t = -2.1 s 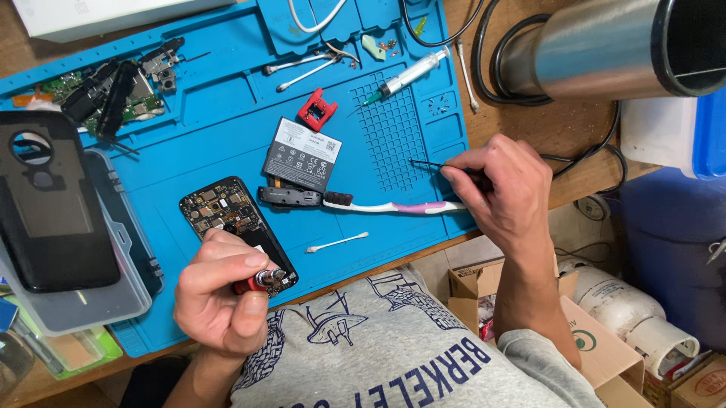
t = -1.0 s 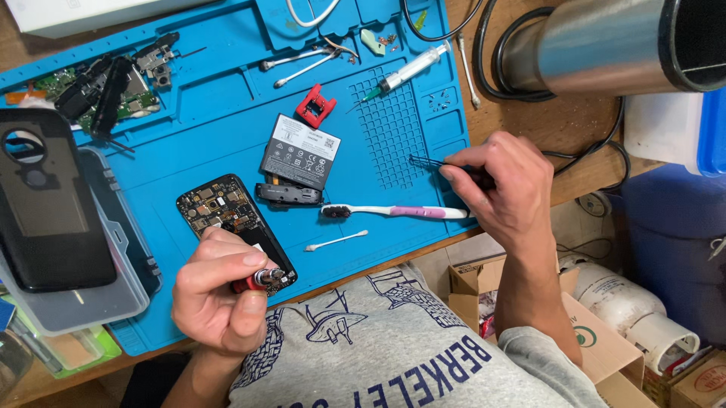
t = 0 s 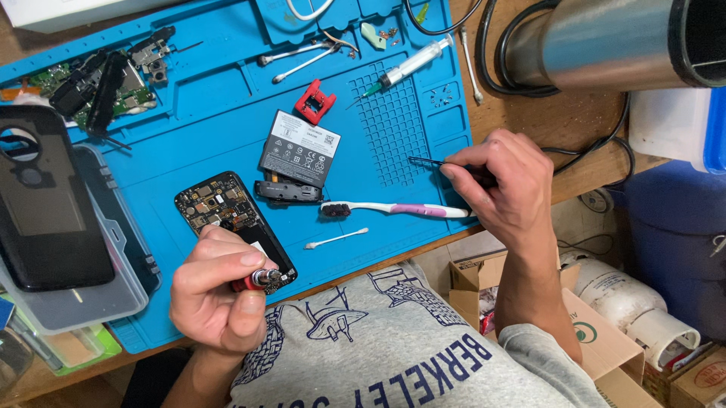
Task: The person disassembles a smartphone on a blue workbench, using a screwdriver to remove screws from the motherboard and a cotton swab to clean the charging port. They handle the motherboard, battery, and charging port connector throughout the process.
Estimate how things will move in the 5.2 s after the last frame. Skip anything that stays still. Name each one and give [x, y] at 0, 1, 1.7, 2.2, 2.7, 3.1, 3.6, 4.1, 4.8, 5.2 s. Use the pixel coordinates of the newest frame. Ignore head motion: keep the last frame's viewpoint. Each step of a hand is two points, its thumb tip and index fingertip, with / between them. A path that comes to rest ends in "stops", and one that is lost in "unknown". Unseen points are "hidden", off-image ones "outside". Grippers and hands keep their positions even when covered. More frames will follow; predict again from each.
red and black screwdriver: [252, 280] [236, 284] [236, 322] [211, 321] [345, 247] [349, 233] [298, 254] [344, 250] [349, 275] [374, 267]
black tweezers: [451, 167] [364, 119] [340, 304] [367, 206] stops
opened smartphone with exposed motherboard: [234, 227] [234, 227] [234, 227] [234, 227] [248, 234] [254, 233] [258, 235] [262, 285] [247, 314] [241, 320]
left hand: [252, 293]/[248, 264] [241, 290]/[239, 267] [238, 340]/[230, 306] [235, 332]/[206, 305] [300, 289]/[210, 229] [303, 284]/[215, 226] [298, 278]/[221, 263] [115, 405]/[162, 227] [109, 369]/[216, 252] [110, 364]/[215, 256]
right hand: [445, 163]/[455, 166] [361, 119]/[372, 115] [349, 333]/[319, 283] [348, 259]/[352, 212] [358, 279]/[362, 256] [326, 259]/[346, 256] [281, 272]/[308, 254] [291, 302]/[332, 281] [297, 322]/[333, 305] [386, 307]/[380, 255]

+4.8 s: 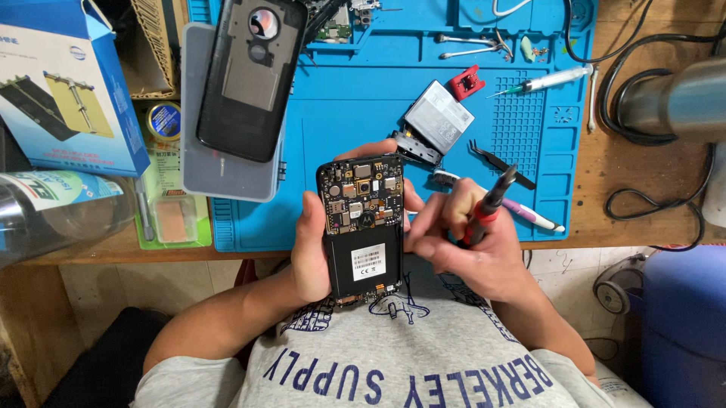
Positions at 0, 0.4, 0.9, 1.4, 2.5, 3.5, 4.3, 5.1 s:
red and black screwdriver: [488, 207] [521, 201] [544, 204] [520, 234] [532, 212] [515, 248] [502, 242] [495, 237]
left hand: [308, 194]/[390, 149] [304, 194]/[389, 152] [302, 187]/[389, 151] [306, 183]/[389, 149] [314, 194]/[397, 159] [349, 212]/[399, 158] [347, 216]/[397, 159] [343, 215]/[393, 156]
right hand: [418, 243]/[461, 233] [538, 227]/[517, 201] [635, 245]/[637, 223] [604, 254]/[611, 231] [601, 243]/[630, 227] [554, 273]/[575, 233] [520, 259]/[536, 219] [567, 274]/[546, 220]

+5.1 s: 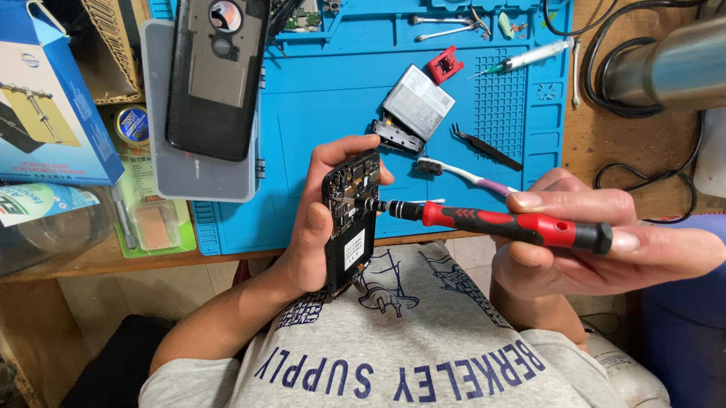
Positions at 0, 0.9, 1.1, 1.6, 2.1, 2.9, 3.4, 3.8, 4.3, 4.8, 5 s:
red and black screwdriver: [485, 222] [469, 210] [465, 210] [466, 209] [469, 205] [465, 198] [462, 196] [460, 193] [454, 190] stops
opened smartphone with exposed motherboard: [351, 223] [354, 215] [354, 214] [355, 213] [353, 213] stops
left hand: [316, 211]/[370, 146] [335, 211]/[361, 139] [334, 210]/[358, 139] [334, 208]/[359, 137] [331, 207]/[357, 136] [329, 200]/[354, 133] stops
right hand: [559, 254]/[535, 201] [522, 233]/[536, 209] [538, 224]/[520, 208] [493, 219]/[548, 216] [513, 219]/[511, 196] [480, 225]/[536, 186] [479, 211]/[524, 186] [484, 214]/[539, 172] [488, 221]/[522, 164] [480, 203]/[524, 174] [487, 209]/[524, 179]

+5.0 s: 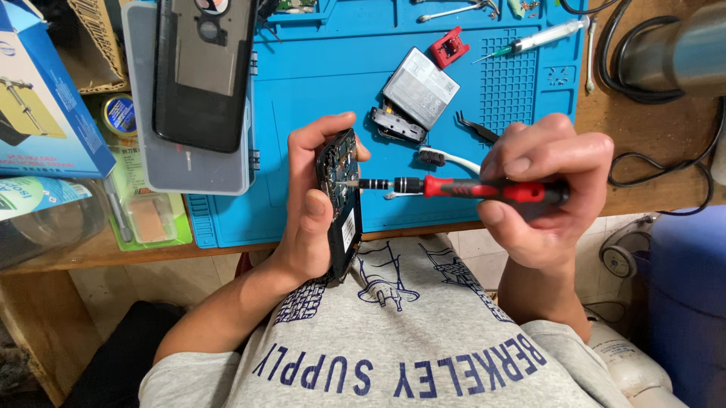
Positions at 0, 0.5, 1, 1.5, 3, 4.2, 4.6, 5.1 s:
red and black screwdriver: [454, 188] [457, 187] [457, 186] [471, 185] [423, 199] [368, 191] [367, 193] [368, 199]
black tweezers: [482, 131] [482, 131] [482, 131] [482, 131] [482, 131] [523, 174] [504, 204] [501, 206]
opened smartphone with exposed motherboard: [341, 205] [342, 205] [341, 204] [344, 200] [335, 163] stops
left hand: [313, 200]/[347, 122] [315, 200]/[348, 122] [315, 200]/[348, 122] [312, 190]/[348, 119] [424, 220]/[437, 179] [371, 188]/[365, 176] [376, 194]/[362, 179] [379, 197]/[367, 182]
right hand: [489, 205]/[529, 173] [495, 206]/[531, 179] [496, 204]/[530, 178] [514, 202]/[548, 176] [473, 190]/[464, 172] [528, 183]/[528, 167] [502, 212]/[489, 195] [500, 215]/[488, 199]

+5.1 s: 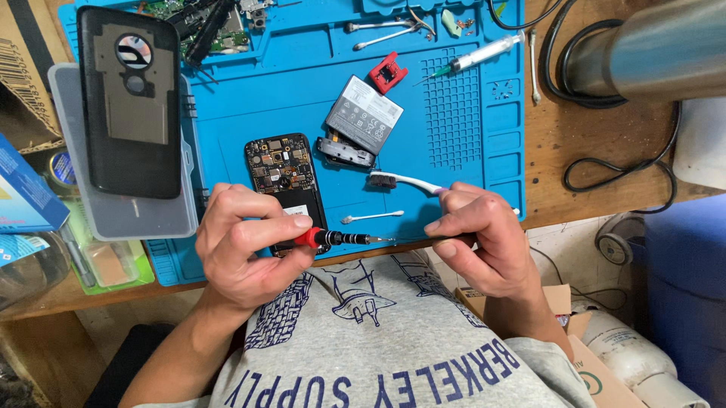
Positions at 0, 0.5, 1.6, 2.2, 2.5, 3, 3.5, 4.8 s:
red and black screwdriver: [311, 238] [309, 236] [301, 236] [320, 254] [330, 232] [434, 168] [403, 180] [416, 190]
black tweezers: [440, 237] [442, 233] [429, 122] [443, 145] stops
pink and white toothbrush: [437, 189] [437, 189] [437, 192] [432, 188] [426, 200] stops
left hand: [322, 235]/[308, 222] [322, 234]/[306, 221] [308, 234]/[294, 213] [326, 273]/[325, 243] [319, 273]/[330, 232] [276, 212]/[277, 137] [272, 199]/[278, 135] [239, 170]/[266, 142]
right hand: [439, 246]/[427, 230] [441, 240]/[432, 227] [435, 129]/[442, 126] [444, 151]/[445, 136] [363, 272]/[361, 212] [407, 212]/[411, 206] [382, 223]/[391, 210] [418, 219]/[428, 211]

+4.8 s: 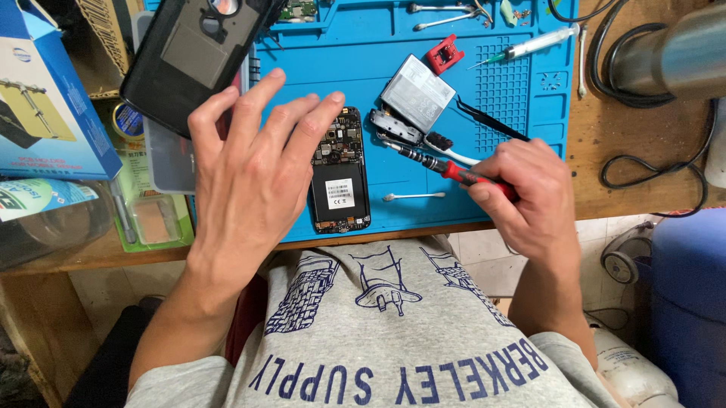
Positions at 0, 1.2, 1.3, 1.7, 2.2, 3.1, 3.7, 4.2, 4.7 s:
red and black screwdriver: [454, 172] [455, 179] [476, 184] [476, 184] [476, 184] [476, 184] [476, 184] [476, 184] hidden
black phone back cover: [201, 45] [189, 65] stops
left hand: [308, 121]/[338, 95] [321, 191]/[289, 126] [330, 200]/[279, 129] [311, 203]/[235, 121] [306, 202]/[226, 123] [317, 202]/[258, 119] stops
right hand: [473, 186]/[476, 185] [377, 216]/[389, 196] [368, 205]/[379, 202] [323, 151]/[334, 167] [316, 146]/[318, 164] [372, 167]/[378, 161] [339, 148]/[351, 158] [346, 154]/[347, 152] [362, 167]/[360, 165]

